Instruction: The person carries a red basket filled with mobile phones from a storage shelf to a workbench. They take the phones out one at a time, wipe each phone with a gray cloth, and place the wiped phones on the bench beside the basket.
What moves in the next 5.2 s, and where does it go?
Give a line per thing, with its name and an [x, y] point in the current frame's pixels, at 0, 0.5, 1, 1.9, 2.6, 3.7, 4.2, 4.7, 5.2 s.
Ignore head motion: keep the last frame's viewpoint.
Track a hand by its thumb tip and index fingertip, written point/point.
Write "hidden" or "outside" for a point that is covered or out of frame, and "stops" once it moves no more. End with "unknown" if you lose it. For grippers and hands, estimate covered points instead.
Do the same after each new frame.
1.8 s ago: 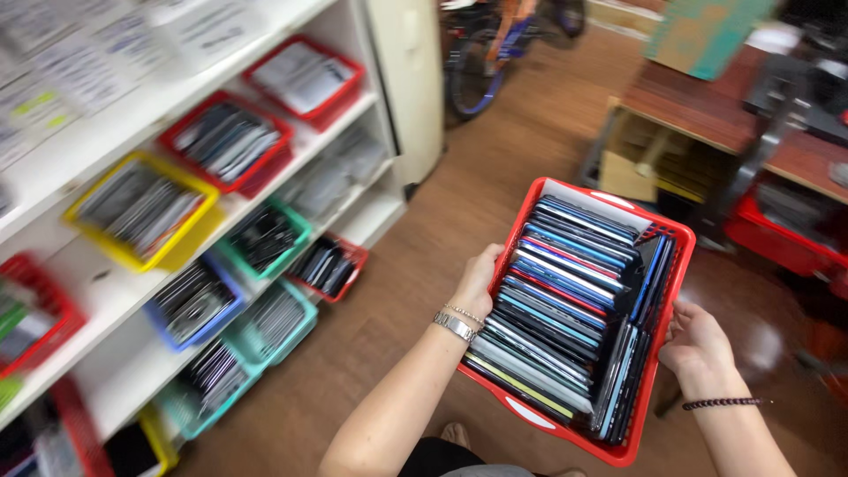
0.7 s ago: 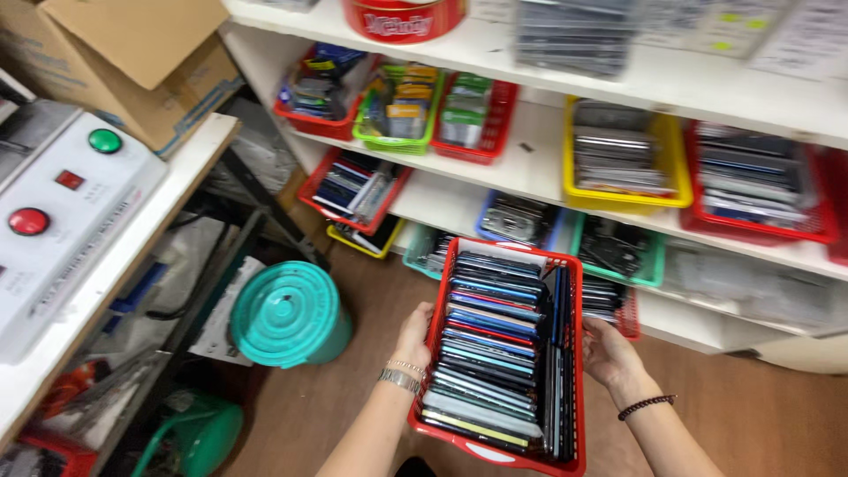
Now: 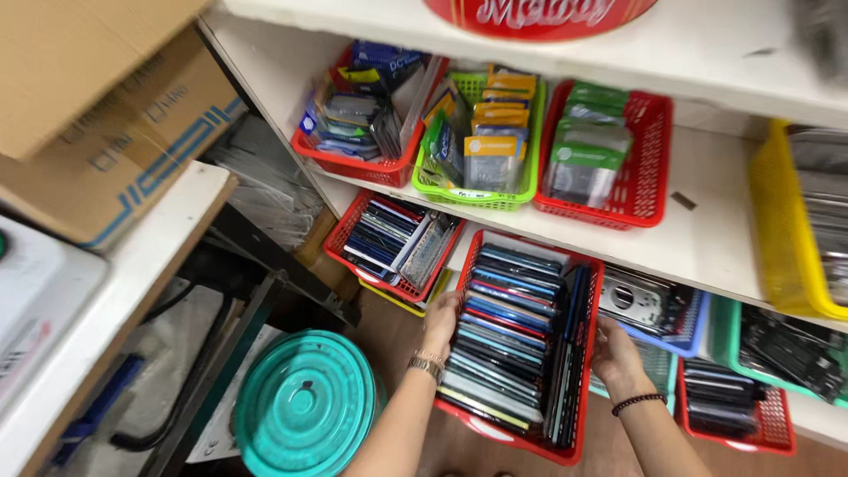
red basket of phones: [519, 344] [520, 288] [516, 261] [519, 248] [519, 248] [519, 248] [519, 248] [519, 248] hidden
red basket of phones and screens: [395, 242] [395, 242] [395, 242] [395, 231] [396, 241] [446, 361] [622, 449] outside hidden
left hand: [454, 298]/[461, 296] [486, 248]/[488, 242] [502, 214]/[502, 203] [362, 272]/[323, 269] [350, 220]/[332, 217] [316, 383]/[335, 397] [440, 380]/[458, 385] [719, 444]/[720, 448] outside
right hand: [600, 320]/[589, 319] [579, 251]/[579, 247] [580, 205]/[580, 205] [443, 226]/[447, 232] [449, 231]/[442, 239] [520, 318]/[510, 321] [710, 423]/[702, 428] outside unknown

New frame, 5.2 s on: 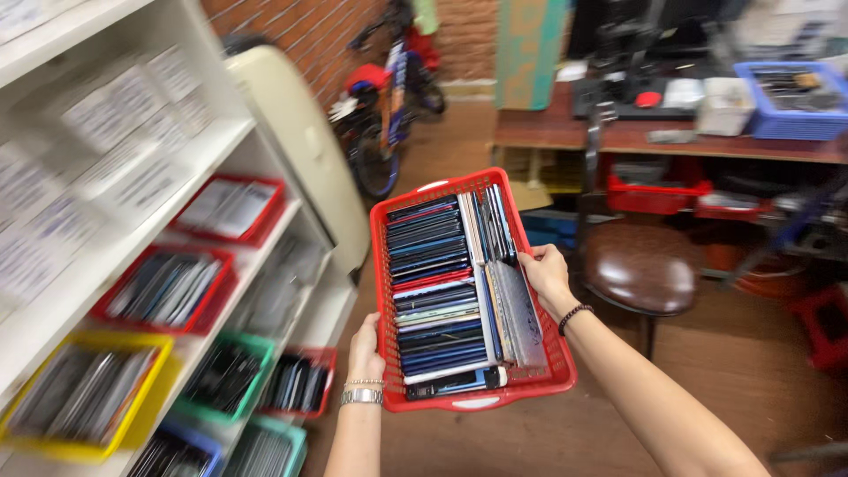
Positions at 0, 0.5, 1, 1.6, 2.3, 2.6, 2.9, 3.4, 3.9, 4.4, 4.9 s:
red basket of phones and screens: [464, 291] [598, 295] [794, 384] outside outside outside outside outside outside stops
left hand: [376, 312]/[387, 313] [501, 260]/[509, 268] [681, 287]/[684, 300] outside outside outside outside outside outside outside outside
right hand: [520, 256]/[531, 257] [693, 290]/[702, 296] outside outside outside outside outside outside outside outside unknown

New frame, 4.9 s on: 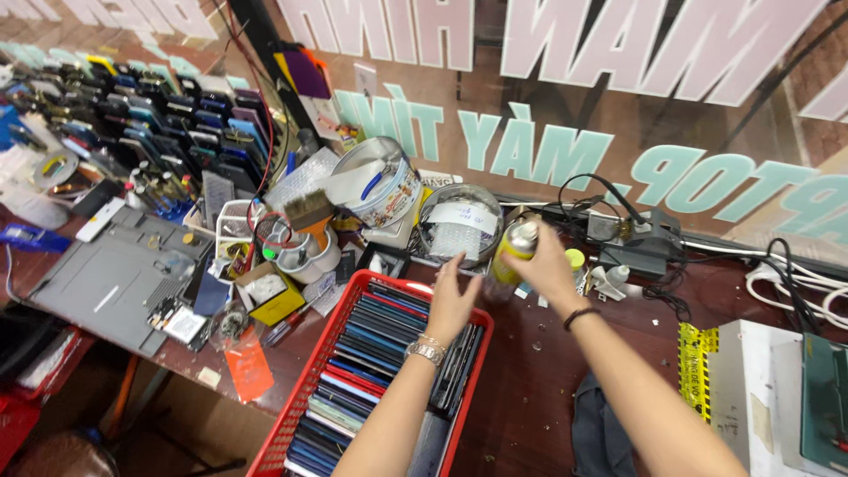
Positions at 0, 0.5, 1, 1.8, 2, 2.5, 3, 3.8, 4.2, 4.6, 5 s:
red basket of phones and screens: [378, 391] [379, 393] [391, 368] [391, 368] [391, 368] [386, 384] [424, 350] [435, 330] stops
yellow spray can: [511, 257] [519, 236] stops
small black tray: [384, 261] [384, 261] [379, 266] [359, 259] [356, 260] [354, 258] [354, 258] [362, 257] stops
small black battery with plastic sleeve: [343, 270] [343, 270] [343, 270] [343, 270] [343, 270] [343, 270] [343, 270] [312, 290] [339, 297] [343, 290] [345, 297]
left hand: [479, 278]/[460, 255] [364, 281]/[354, 275] [348, 255]/[358, 271] [331, 260]/[337, 264] [337, 267]/[338, 263] [339, 337]/[336, 334] [372, 299]/[369, 302] [350, 283]/[346, 292] [356, 284]/[358, 291] [348, 299]/[350, 308] [346, 306]/[334, 298]
right hand: [504, 256]/[530, 221] [509, 232]/[546, 189] [401, 265]/[403, 263] [379, 271]/[382, 267] [392, 271]/[394, 262] [476, 312]/[458, 293] [495, 271]/[491, 265] [366, 278]/[368, 281] [371, 276]/[371, 277] [371, 276]/[372, 280] [362, 279]/[366, 276]

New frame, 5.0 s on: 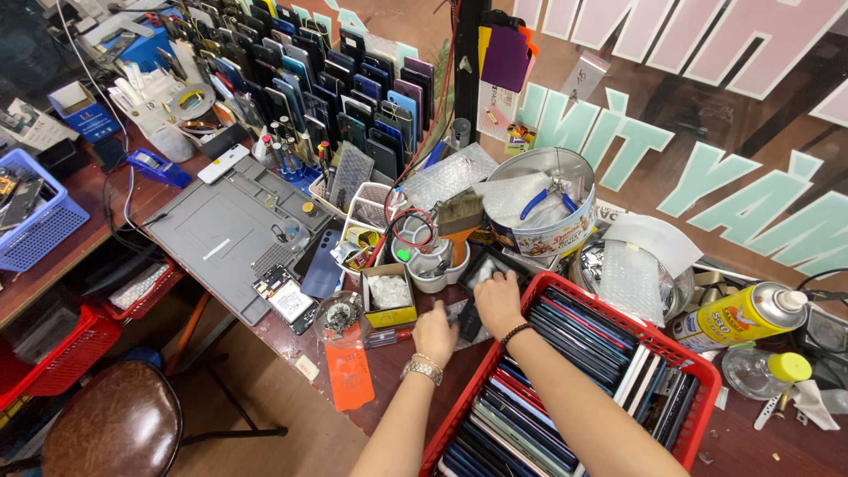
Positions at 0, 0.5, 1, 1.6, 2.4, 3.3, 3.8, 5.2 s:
red basket of phones and screens: [572, 395] [572, 395] [572, 395] [572, 395] [572, 395] [535, 417] [553, 427] [553, 427]
small black battery with plastic sleeve: [468, 322] [480, 324] [447, 291] [463, 279] [443, 305] [447, 315] stops
stack of phone frames with white panel: [657, 394] [657, 394] [657, 394] [657, 394] [657, 394] [657, 394] [657, 394] [633, 377]
left hand: [453, 325]/[441, 311] [482, 339]/[469, 310] [454, 303]/[442, 296] [461, 290]/[451, 278] [444, 343]/[450, 322] [456, 353]/[451, 336] [654, 462]/[657, 446] [588, 388]/[575, 359]
right hand: [480, 301]/[485, 299] [498, 293]/[497, 295] [498, 295]/[488, 288] [468, 282]/[481, 267] [489, 288]/[492, 282] [637, 381]/[641, 358] outside [614, 383]/[601, 381]

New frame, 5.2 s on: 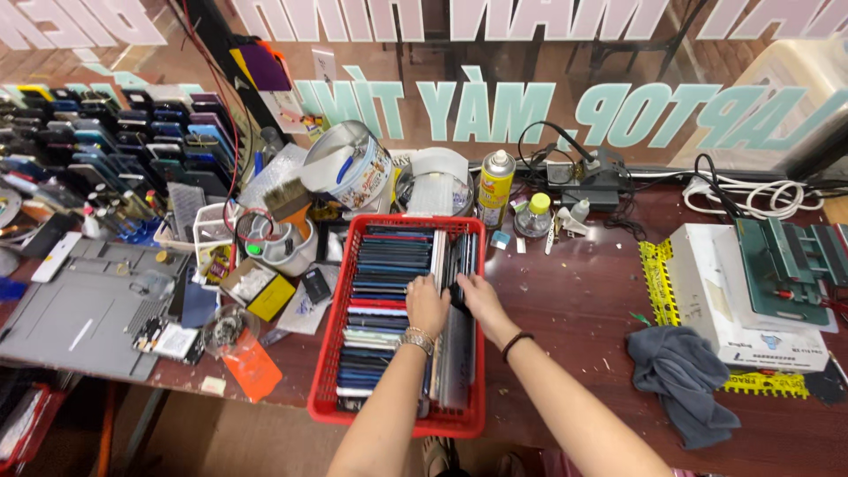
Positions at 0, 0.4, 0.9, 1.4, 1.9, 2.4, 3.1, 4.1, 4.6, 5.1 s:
stack of phone frames with white panel: [454, 261] [462, 256] [461, 255] [454, 243] [537, 267] [510, 277] [517, 269] stops
stack of screens in clear plastic packs: [452, 358] [452, 358] [452, 358] [452, 358] [452, 358] [452, 358] [452, 355] [461, 353] [462, 351] [455, 326]
left hand: [446, 290]/[430, 275] [451, 291]/[446, 276] [436, 280]/[431, 274] [425, 270]/[420, 263] [527, 266]/[515, 251] [485, 265]/[476, 251] [454, 313]/[429, 302] [480, 348]/[445, 292] [482, 351]/[443, 294] [463, 315]/[427, 261]
right hand: [459, 277]/[457, 282] [449, 278]/[475, 268] [448, 284]/[472, 235] [449, 269]/[477, 222] [536, 265]/[543, 252] [504, 276]/[529, 260] [470, 305]/[478, 287] [493, 306]/[488, 286] [492, 306]/[486, 289] [487, 292]/[494, 275]

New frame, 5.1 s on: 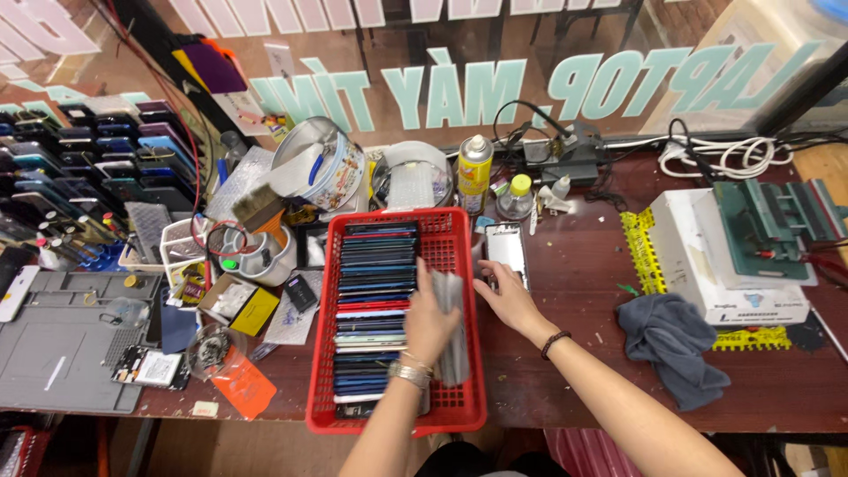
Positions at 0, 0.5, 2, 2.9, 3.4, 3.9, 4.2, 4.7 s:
stack of screens in clear plastic packs: [449, 327] [572, 246] [561, 264] stops
bunch of dark phones: [379, 246] [379, 246] [380, 251] [382, 254] [382, 253] [385, 255] [387, 256] [395, 260]
left hand: [455, 310]/[413, 260] [546, 259]/[504, 229] [375, 276]/[379, 231] [378, 276]/[380, 236] [380, 281]/[382, 237] [380, 286]/[386, 235] [381, 285]/[388, 238] [365, 290]/[383, 237]
right hand: [476, 284]/[482, 265] [561, 240]/[569, 238] [396, 273]/[396, 233] [404, 274]/[386, 228] [402, 272]/[381, 225] [407, 282]/[394, 233] [411, 282]/[402, 236] [437, 233]/[422, 264]

